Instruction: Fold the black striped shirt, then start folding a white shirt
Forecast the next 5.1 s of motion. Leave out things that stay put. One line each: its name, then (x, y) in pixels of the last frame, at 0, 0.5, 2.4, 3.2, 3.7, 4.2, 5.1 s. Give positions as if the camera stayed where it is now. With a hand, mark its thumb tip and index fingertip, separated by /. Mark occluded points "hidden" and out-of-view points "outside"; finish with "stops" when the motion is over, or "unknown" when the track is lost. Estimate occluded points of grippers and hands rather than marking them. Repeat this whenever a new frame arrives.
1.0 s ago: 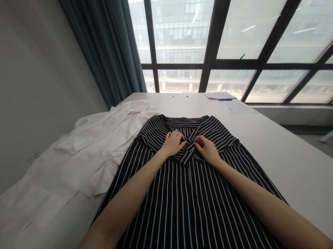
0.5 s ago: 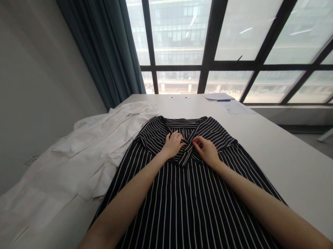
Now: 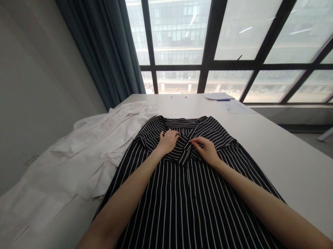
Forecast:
black striped shirt: (186, 183) (188, 183) (185, 171) (191, 181) (191, 201) (191, 192) (191, 171)
left hand: (177, 136)/(179, 135) (161, 134)/(160, 131) (155, 118)/(155, 116) (107, 181)/(109, 170) (142, 157)/(145, 153) (145, 146)/(143, 148) (149, 184)/(158, 171)
right hand: (192, 142)/(190, 143) (196, 139)/(193, 140) (208, 120)/(210, 119) unknown

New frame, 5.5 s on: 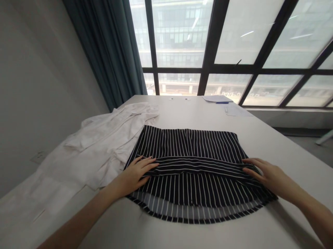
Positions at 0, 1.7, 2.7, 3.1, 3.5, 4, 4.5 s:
black striped shirt: (193, 169) (189, 173) (191, 172) (191, 171) (190, 163) (189, 160) (189, 160)
left hand: (144, 174)/(158, 164) (130, 176)/(131, 180) (147, 132)/(143, 130) (146, 127)/(145, 128) (146, 125)/(144, 118) (185, 145)/(184, 136) (184, 143)/(182, 134)
right hand: (243, 170)/(240, 163) (260, 170)/(255, 168) (240, 144)/(242, 139) (231, 134)/(230, 135) (226, 131)/(228, 126) (190, 142)/(188, 136) (207, 138)/(206, 133)

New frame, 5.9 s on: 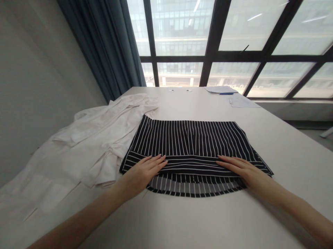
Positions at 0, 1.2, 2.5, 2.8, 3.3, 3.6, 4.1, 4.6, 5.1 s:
left hand: (152, 170)/(168, 163) (181, 177)/(191, 164) (174, 181)/(182, 159) (176, 176)/(182, 158) (176, 175)/(182, 156) (176, 170)/(182, 157) (183, 140)/(186, 141) (186, 132)/(188, 125) (187, 131)/(188, 124)
right hand: (243, 175)/(216, 163) (206, 175)/(194, 166) (207, 179)/(198, 157) (208, 170)/(199, 155) (207, 166)/(200, 152) (207, 166)/(200, 153) (199, 180)/(188, 163) (196, 186)/(187, 166) (197, 184)/(187, 166)

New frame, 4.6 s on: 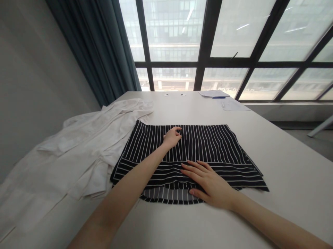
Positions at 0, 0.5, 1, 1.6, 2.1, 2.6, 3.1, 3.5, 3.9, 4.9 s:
black striped shirt: (186, 160) (186, 160) (186, 160) (186, 160) (186, 160) (186, 160) (186, 160) (187, 161) (193, 169) (202, 172)
left hand: (179, 136)/(181, 130) (181, 136)/(181, 129) (179, 138)/(181, 132) (187, 141)/(188, 133) (189, 142)/(184, 132) (184, 142)/(182, 132) (189, 177)/(193, 160) (159, 176)/(163, 158) (167, 188)/(170, 167) (173, 145)/(170, 134)
right hand: (188, 192)/(180, 172) (189, 190)/(180, 172) (190, 191)/(179, 174) (191, 190)/(179, 175) (191, 191)/(180, 175) (207, 159)/(203, 152) (208, 159)/(204, 149) (214, 162)/(211, 149) (233, 172)/(229, 155) (209, 141)/(207, 134)

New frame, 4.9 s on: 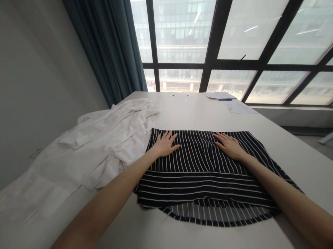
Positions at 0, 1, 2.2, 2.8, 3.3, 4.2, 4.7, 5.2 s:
left hand: (180, 145)/(177, 134) (160, 136)/(161, 129) (160, 138)/(163, 128) (162, 134)/(163, 128) (162, 133)/(164, 128) (161, 137)/(161, 126) (159, 135)/(160, 126) (160, 134)/(165, 130)
right hand: (216, 142)/(213, 135) (243, 139)/(243, 136) (243, 139)/(242, 136) (243, 139)/(241, 136) (243, 139)/(242, 136) (243, 139)/(242, 136) (242, 139)/(241, 136) (231, 146)/(231, 138)

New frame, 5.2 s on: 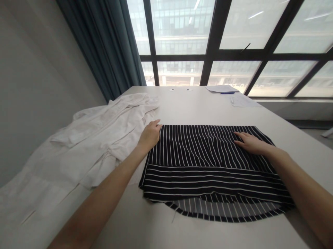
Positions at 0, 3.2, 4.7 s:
black striped shirt: (212, 169) (202, 172) (195, 164)
left hand: (159, 130)/(165, 126) (169, 120)/(178, 129) (171, 142)/(175, 128)
right hand: (233, 141)/(233, 133) (208, 128)/(205, 126) (186, 216)/(175, 182)

